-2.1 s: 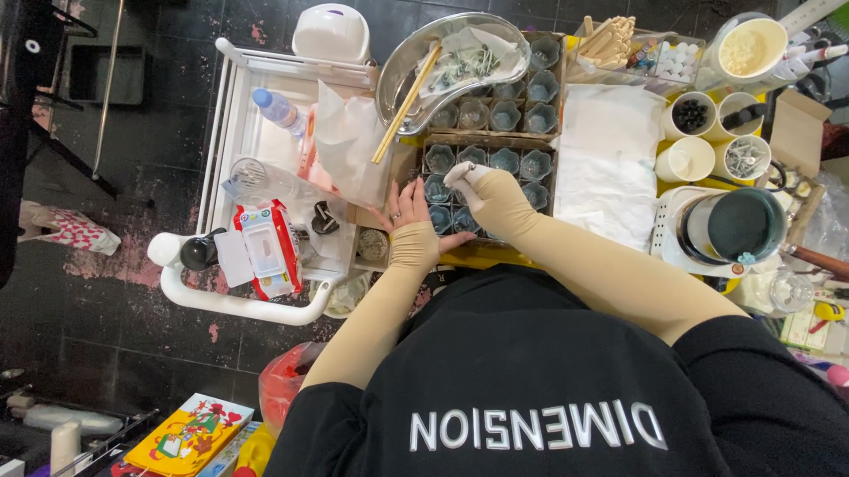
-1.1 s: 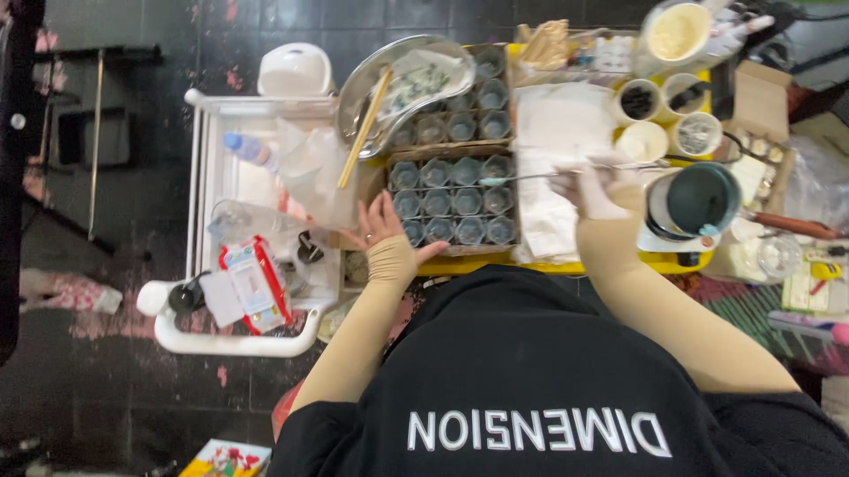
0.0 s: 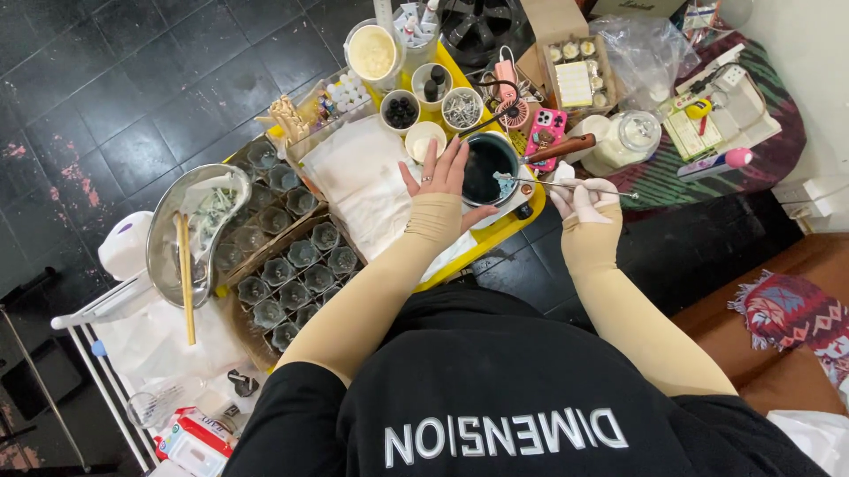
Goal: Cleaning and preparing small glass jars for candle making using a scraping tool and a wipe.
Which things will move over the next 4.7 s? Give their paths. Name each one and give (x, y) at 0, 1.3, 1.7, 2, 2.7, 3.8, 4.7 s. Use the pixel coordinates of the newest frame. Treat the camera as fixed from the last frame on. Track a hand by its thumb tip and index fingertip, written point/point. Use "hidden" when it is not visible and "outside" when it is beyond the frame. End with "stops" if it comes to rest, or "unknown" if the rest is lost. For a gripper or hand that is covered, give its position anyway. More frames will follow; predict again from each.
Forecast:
thin metal scraping tool: (568, 186) (599, 174) (580, 175) (589, 179) (604, 178) (574, 183) (573, 178)
right hand: (585, 187)/(590, 184) (606, 171)/(612, 166) (590, 173)/(594, 169) (598, 176)/(604, 173) (611, 176)/(621, 170) (584, 180)/(591, 175) (587, 172)/(591, 168)

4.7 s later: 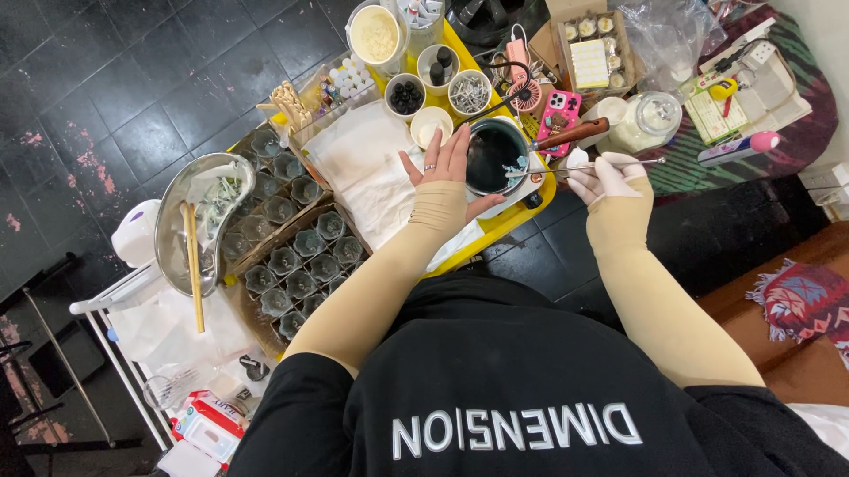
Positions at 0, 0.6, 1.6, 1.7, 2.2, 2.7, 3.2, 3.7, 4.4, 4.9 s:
thin metal scraping tool: (588, 167) (610, 161) (573, 168) (566, 174) (553, 185) (589, 173) (611, 171) (595, 172) (558, 171) (402, 235)
left hand: (502, 206)/(464, 130) (504, 207)/(464, 130) (501, 204)/(460, 130) (501, 206)/(461, 130) (501, 208)/(461, 131) (503, 206)/(460, 130) (504, 206)/(462, 130) (504, 207)/(463, 129) (490, 204)/(439, 137) (364, 264)/(316, 244)
right hand: (603, 160)/(607, 156) (627, 154)/(631, 150) (580, 175)/(580, 169) (566, 178)/(565, 176) (540, 193)/(537, 183) (601, 172)/(607, 169) (629, 168)/(637, 165) (611, 170)/(618, 163) (613, 184)/(620, 175) (429, 261)/(404, 255)

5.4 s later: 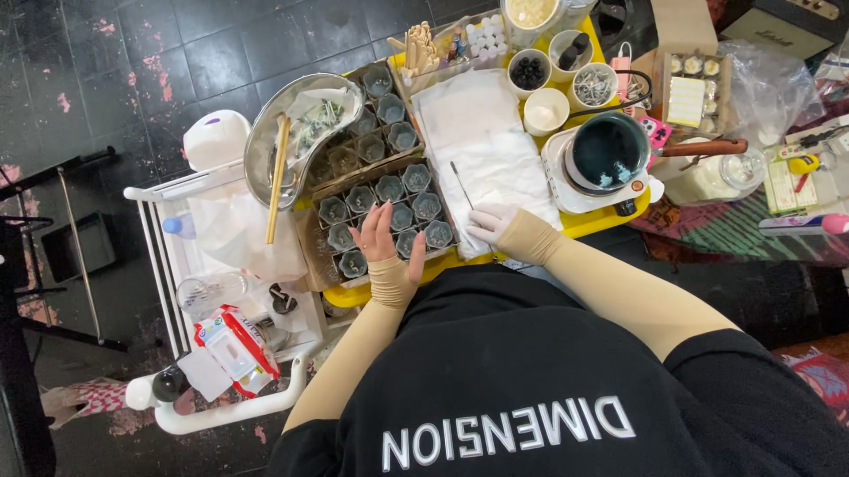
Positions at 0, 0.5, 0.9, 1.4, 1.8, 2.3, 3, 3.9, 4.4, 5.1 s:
thin metal scraping tool: (472, 208) (479, 211) (479, 211) (479, 211) (479, 211) (479, 211) (479, 211) (489, 200) (508, 221) (508, 221)
white wipe: hidden hidden hidden hidden hidden hidden (465, 226) (444, 225) (466, 215) (522, 135)
left hand: (421, 237)/(388, 206) (446, 230)/(422, 197) (461, 230)/(444, 193) (457, 231)/(436, 196) (458, 233)/(447, 203) (476, 243)/(468, 223) (469, 229)/(456, 218) (425, 220)/(414, 204) (443, 206)/(439, 191) (510, 139)/(513, 117)
right hand: (485, 241)/(471, 229) (608, 222)/(619, 219) (608, 220)/(632, 220) (623, 212)/(638, 204) (620, 215)/(635, 208) (613, 221)/(642, 210) (540, 247)/(552, 259) (496, 230)/(503, 233) (514, 221)/(528, 232) (643, 223)/(658, 222)

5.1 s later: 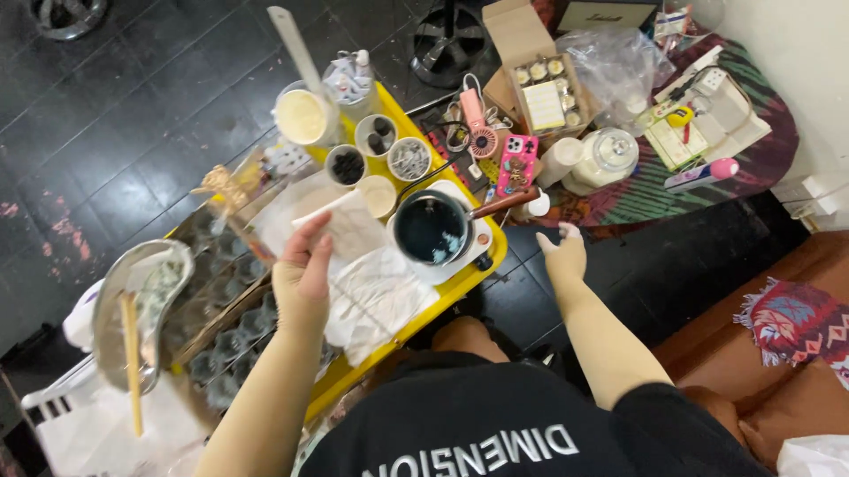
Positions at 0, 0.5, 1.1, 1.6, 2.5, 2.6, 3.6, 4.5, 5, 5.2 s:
white wipe: (342, 232) (332, 243) (323, 263) (329, 296) (313, 317) (316, 315) (349, 267) (352, 258) (364, 298) (379, 337)
white-capped spray bottle: (536, 205) (538, 189) (605, 246) outside (286, 427) (293, 419) (573, 229) (553, 180) (545, 225) (545, 225)
left hand: (330, 241)/(328, 218) (318, 260)/(311, 234) (318, 274)/(310, 252) (314, 309)/(305, 266) (301, 333)/(269, 277) (304, 332)/(272, 276) (334, 272)/(333, 247) (339, 272)/(333, 242) (349, 306)/(351, 278) (370, 348)/(372, 311)
right hand: (539, 235)/(556, 226) (530, 197)/(544, 193) (605, 240)/(632, 226) (432, 423)/(443, 379) (350, 390)/(338, 354) (352, 383)/(344, 351) (543, 227)/(578, 206) (545, 186)/(566, 168) (568, 263)/(582, 254) (518, 320)/(514, 315)

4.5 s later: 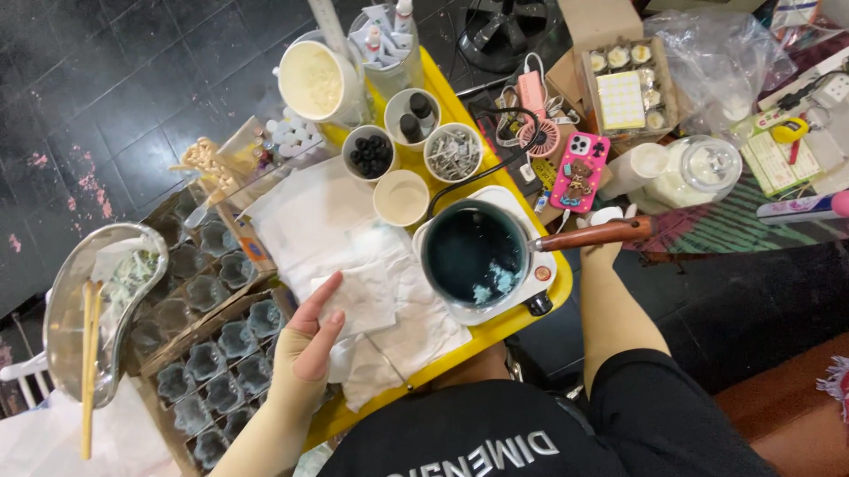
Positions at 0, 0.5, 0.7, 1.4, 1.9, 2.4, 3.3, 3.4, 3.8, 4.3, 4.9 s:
white wipe: (358, 299) (363, 353) (372, 409) (396, 409) (404, 381) (375, 386) outside outside outside (351, 394) outside
white-capped spray bottle: (605, 220) (591, 291) stops
small hexagonal glass jar: (199, 212) (199, 212) (199, 212) hidden hidden (143, 262) outside outside outside outside outside
left hand: (340, 316)/(339, 277) (345, 361)/(352, 327) (360, 421)/(368, 377) (258, 251)/(223, 234) (253, 207)/(219, 195) (185, 260)/(151, 255) (228, 470)/(291, 420) outside/(275, 426) outside outside outside/(221, 423)
right hand: (593, 220)/(620, 203) (609, 321)/(627, 313) (541, 391)/(537, 380) (395, 420)/(395, 385) (406, 389)/(417, 392) (374, 402)/(371, 376) outside outside outside (337, 389)/(365, 383) outside

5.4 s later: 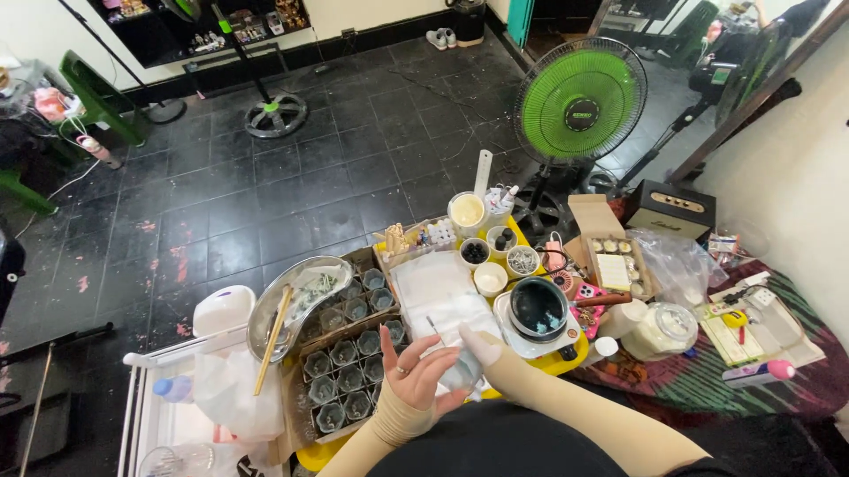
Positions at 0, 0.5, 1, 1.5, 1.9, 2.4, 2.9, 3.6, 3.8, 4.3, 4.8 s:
white wipe: (464, 355) (465, 358) (472, 328) (442, 371) (461, 338) (468, 355) (467, 344) (490, 336) (489, 337) (484, 339) (480, 347)
small hexagonal glass jar: (458, 370) (463, 369) (450, 351) (439, 384) (451, 361) (459, 362) (378, 289) (379, 260) stops
left hand: (466, 387)/(451, 358) (464, 387)/(456, 353) (454, 373)/(430, 339) (431, 359)/(452, 351) (454, 381)/(429, 347) (460, 374)/(444, 354) (391, 304)/(368, 280) (389, 269)/(373, 255) (394, 285)/(371, 274) (398, 289)/(372, 279) (404, 294)/(371, 275)
right hand: (474, 357)/(459, 329) (468, 362)/(457, 333) (487, 319)/(479, 337) (468, 394)/(454, 382) (473, 372)/(462, 345) (469, 336)/(470, 362) (476, 336)/(473, 358) (501, 332)/(493, 351) (501, 333)/(495, 351) (503, 338)/(496, 353) (498, 341)/(494, 360)

